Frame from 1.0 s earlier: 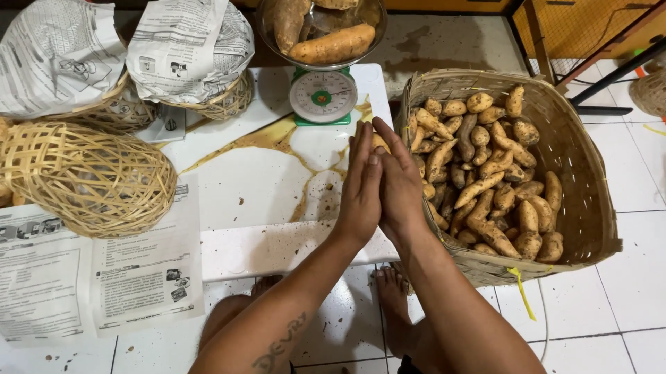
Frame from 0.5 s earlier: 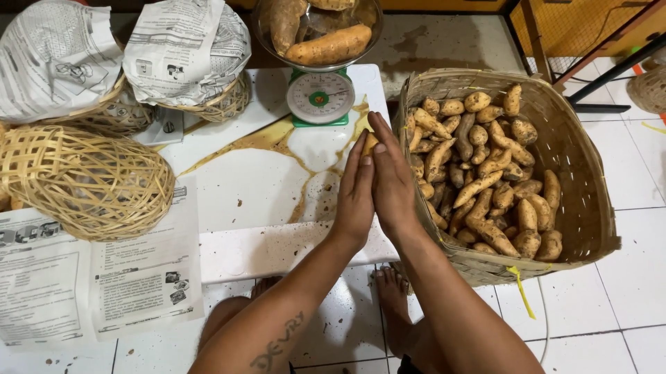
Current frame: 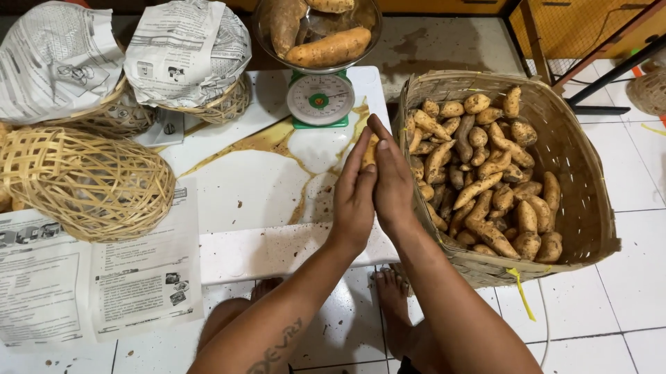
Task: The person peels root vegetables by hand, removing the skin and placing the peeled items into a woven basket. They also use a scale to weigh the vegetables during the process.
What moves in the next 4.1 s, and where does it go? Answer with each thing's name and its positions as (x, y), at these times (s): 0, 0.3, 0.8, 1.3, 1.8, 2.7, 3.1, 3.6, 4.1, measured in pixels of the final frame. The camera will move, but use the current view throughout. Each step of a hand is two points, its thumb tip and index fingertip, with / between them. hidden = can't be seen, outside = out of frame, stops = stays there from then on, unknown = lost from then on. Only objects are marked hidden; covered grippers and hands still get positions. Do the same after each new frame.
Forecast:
small yellow-brown sweet potato: (371, 158) (344, 156) (356, 158) (375, 159) (365, 170) (371, 160) (355, 156) (355, 174) (377, 156)
left hand: (373, 168)/(366, 130) (344, 161)/(336, 128) (353, 162)/(349, 125) (372, 167)/(368, 128) (351, 153)/(352, 134) unknown

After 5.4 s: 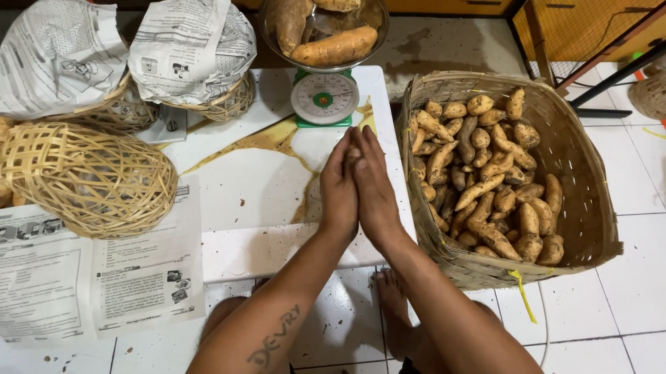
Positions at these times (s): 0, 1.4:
small yellow-brown sweet potato: (354, 161) (376, 151)
left hand: (342, 155)/(345, 132) (354, 162)/(357, 136)
right hand: (361, 161)/(356, 128) (379, 153)/(379, 123)

